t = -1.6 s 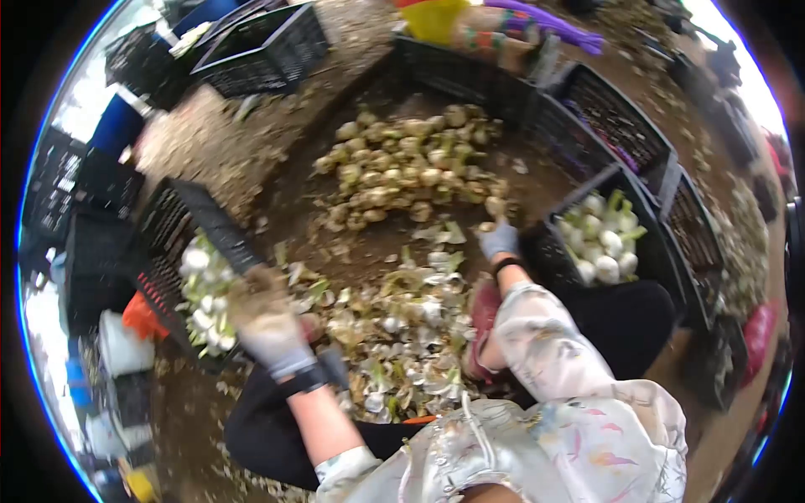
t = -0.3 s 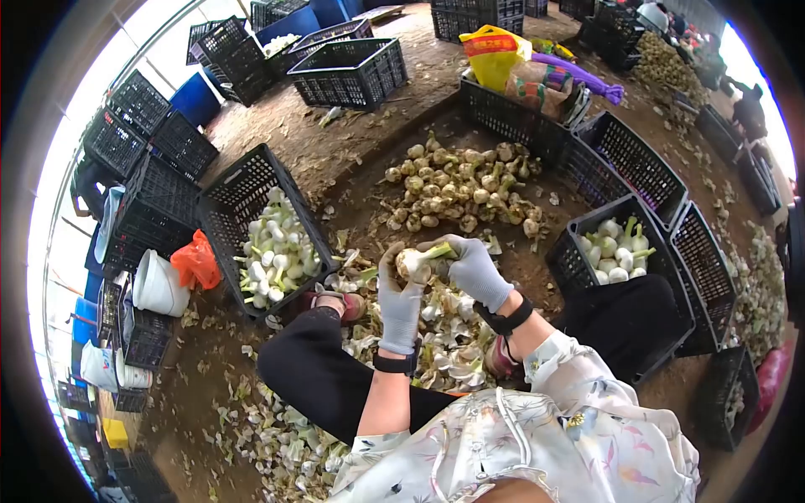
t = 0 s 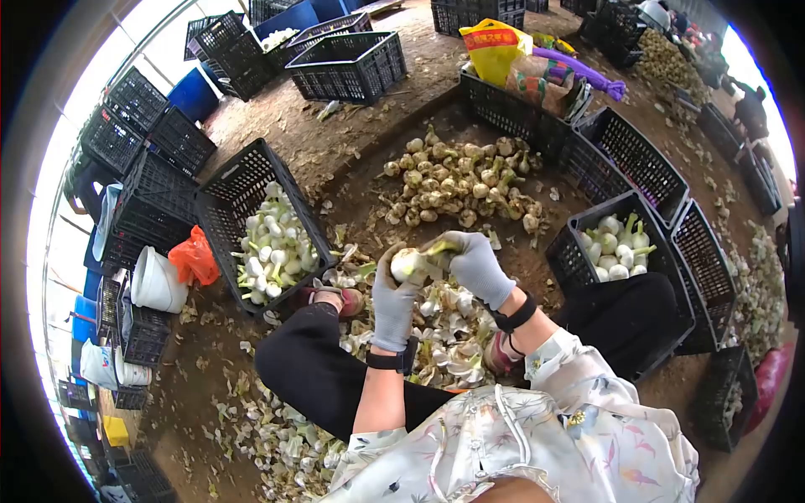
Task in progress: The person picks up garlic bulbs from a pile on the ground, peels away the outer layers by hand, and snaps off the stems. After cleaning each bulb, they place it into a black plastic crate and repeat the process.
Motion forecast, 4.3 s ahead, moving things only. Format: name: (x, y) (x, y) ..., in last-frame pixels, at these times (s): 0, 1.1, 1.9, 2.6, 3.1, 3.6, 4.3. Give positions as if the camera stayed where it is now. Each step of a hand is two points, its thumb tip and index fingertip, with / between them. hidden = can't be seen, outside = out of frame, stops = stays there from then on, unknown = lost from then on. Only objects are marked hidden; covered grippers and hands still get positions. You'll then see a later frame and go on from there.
garlic bulb with green stem: (407, 264) (392, 258) (389, 207) (376, 238) hidden hidden hidden
garlic bulb with green stem: (530, 223) (530, 223) (530, 223) (530, 223) (529, 218) (427, 219) (412, 258)
left hand: (418, 264)/(401, 244) (370, 261)/(372, 239) (375, 213)/(373, 202) (349, 244)/(353, 226) (336, 202)/(350, 196) (425, 237)/(410, 216) (424, 273)/(395, 245)
right hand: (437, 251)/(429, 247) (444, 225)/(454, 225) (410, 215)/(408, 214) (424, 221)/(429, 224) (525, 222)/(531, 215) (442, 224)/(437, 207) (415, 248)/(410, 239)

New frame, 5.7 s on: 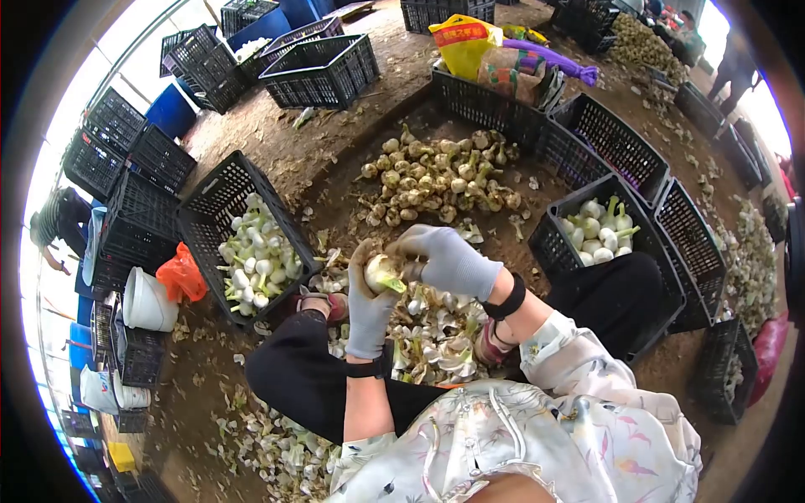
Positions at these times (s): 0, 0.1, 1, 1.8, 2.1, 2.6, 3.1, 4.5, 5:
garlic bulb with green stem: (381, 273) (386, 273) (380, 267) (379, 266) (374, 254) (369, 252) (377, 255) (234, 190) hidden
garlic bulb with green stem: hidden hidden hidden hidden hidden hidden hidden (443, 189) (395, 228)
left hand: (403, 280)/(371, 244) (406, 283)/(378, 244) (398, 278)/(369, 251) (397, 277)/(367, 250) (383, 262)/(364, 249) (362, 255)/(353, 241) (384, 258)/(374, 247) (378, 213)/(379, 210) (411, 239)/(389, 217)
right hand: (409, 263)/(401, 244) (403, 272)/(398, 260) (411, 247)/(410, 241) (401, 256)/(397, 243) (402, 255)/(400, 245) (412, 245)/(416, 236) (399, 254)/(401, 248) (442, 194)/(445, 187) (402, 218)/(399, 217)

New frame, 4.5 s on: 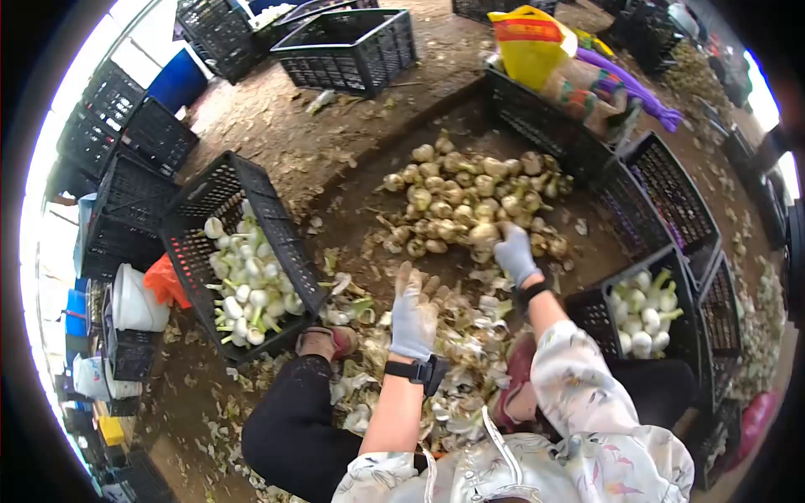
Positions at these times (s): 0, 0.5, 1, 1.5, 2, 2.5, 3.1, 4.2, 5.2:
garlic bulb with green stem: (485, 234) (434, 345) (438, 397) (441, 403) (425, 412) (420, 389) (380, 351) hidden hidden
garlic bulb with green stem: hidden hidden hidden hidden hidden hidden hidden (427, 360) (415, 401)
left hand: (405, 275)/(406, 265) (450, 353)/(427, 329) (446, 420)/(417, 380) (443, 426)/(438, 376) (456, 432)/(420, 370) (434, 404)/(404, 366) (331, 347)/(353, 318) (441, 366)/(411, 340) (440, 425)/(408, 371)
right hand: (485, 242)/(488, 231) (448, 344)/(441, 329) (470, 391)/(459, 383) (470, 400)/(462, 390) (476, 379)/(475, 352) (450, 397)/(452, 388) (487, 337)/(485, 327) (441, 350)/(433, 335) (457, 383)/(451, 374)

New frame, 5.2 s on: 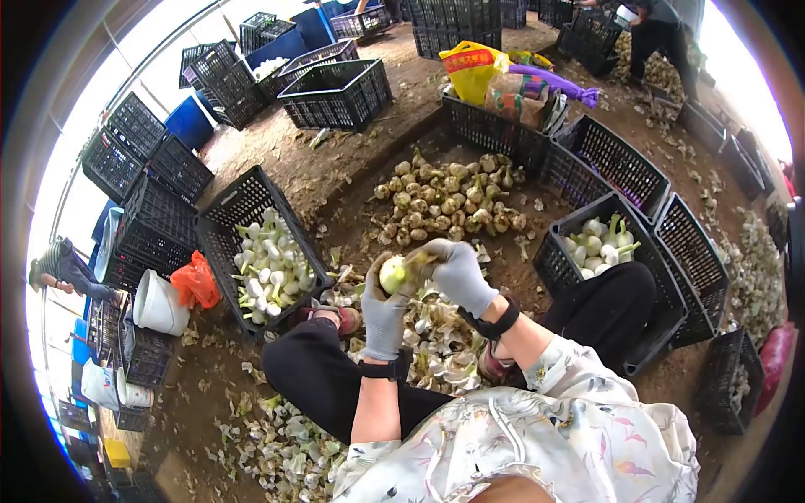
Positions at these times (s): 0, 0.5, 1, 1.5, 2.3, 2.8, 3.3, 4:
garlic bulb with green stem: (395, 274) (398, 287) (384, 270) (400, 257) (403, 259) (437, 235) hidden hidden
garlic bulb with green stem: hidden hidden hidden hidden hidden hidden (439, 238) (400, 263)
left hand: (412, 280)/(388, 253) (418, 297)/(392, 255) (367, 275)/(366, 262) (388, 257)/(387, 247) (378, 261)/(387, 243) (431, 231)/(433, 225) (428, 248)/(416, 234) (418, 272)/(397, 254)
right hand: (423, 262)/(417, 254) (415, 276)/(409, 267) (423, 250)/(423, 242) (433, 262)/(432, 262) (445, 255)/(449, 252) (462, 261)/(462, 256) (436, 237)/(430, 238) (407, 256)/(401, 248)

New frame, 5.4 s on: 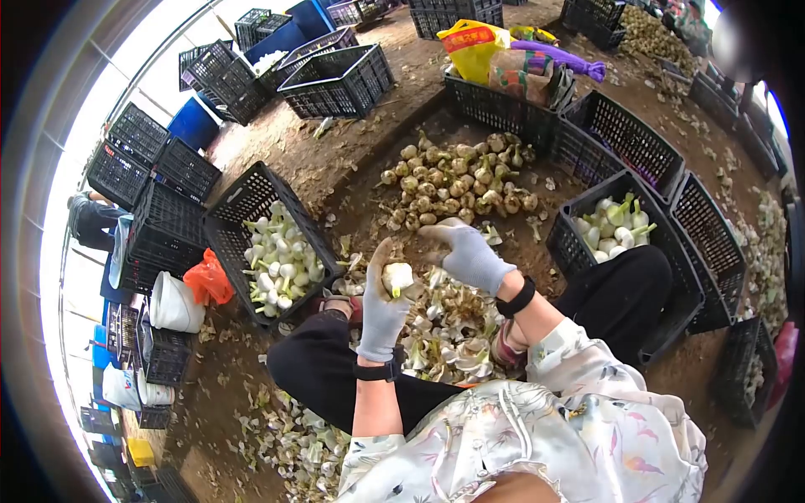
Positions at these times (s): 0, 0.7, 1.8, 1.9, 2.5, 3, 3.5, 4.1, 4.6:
garlic bulb with green stem: (398, 278) (389, 266) (402, 259) (402, 259) (397, 261) (394, 260) hidden hidden hidden
left hand: (420, 284)/(388, 243) (406, 277)/(380, 250) (394, 266)/(391, 259) (395, 266)/(390, 255) (405, 275)/(398, 269) (391, 271)/(384, 264) (422, 259)/(421, 248) (423, 257)/(426, 249) (415, 271)/(413, 267)
right hand: (434, 250)/(428, 236) (411, 265)/(411, 257) (420, 245)/(418, 242) (424, 241)/(422, 240) (416, 256)/(417, 250) (425, 251)/(423, 247) (422, 241)/(407, 260) (435, 236)/(408, 255) (476, 216)/(495, 214)

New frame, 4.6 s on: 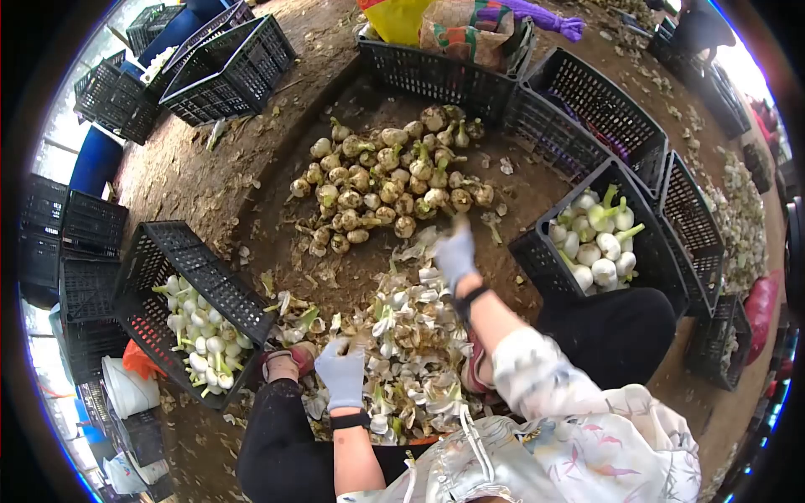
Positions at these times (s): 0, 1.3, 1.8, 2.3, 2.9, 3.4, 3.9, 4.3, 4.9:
garlic bulb with long green stem: (460, 199) (342, 359) (344, 366) (337, 391) (326, 363) (316, 366) (156, 317) hidden hidden
garlic bulb with green stem: hidden hidden hidden hidden (402, 248) (402, 248) (424, 207) (334, 318) (328, 450)
left hand: (358, 338)/(353, 331) (366, 434)/(314, 399) (358, 440)/(325, 394) (369, 447)/(307, 399) (322, 415)/(298, 388) (293, 391)/(294, 365) (199, 328)/(209, 303) (332, 311)/(330, 286) (353, 423)/(307, 406)
right hand: (422, 239)/(445, 227) (367, 405)/(348, 390) (376, 403)/(359, 400) (390, 340)/(384, 304) (354, 413)/(347, 403) (413, 325)/(419, 311) (434, 211)/(424, 195) (362, 325)/(352, 306) (338, 432)/(323, 416)

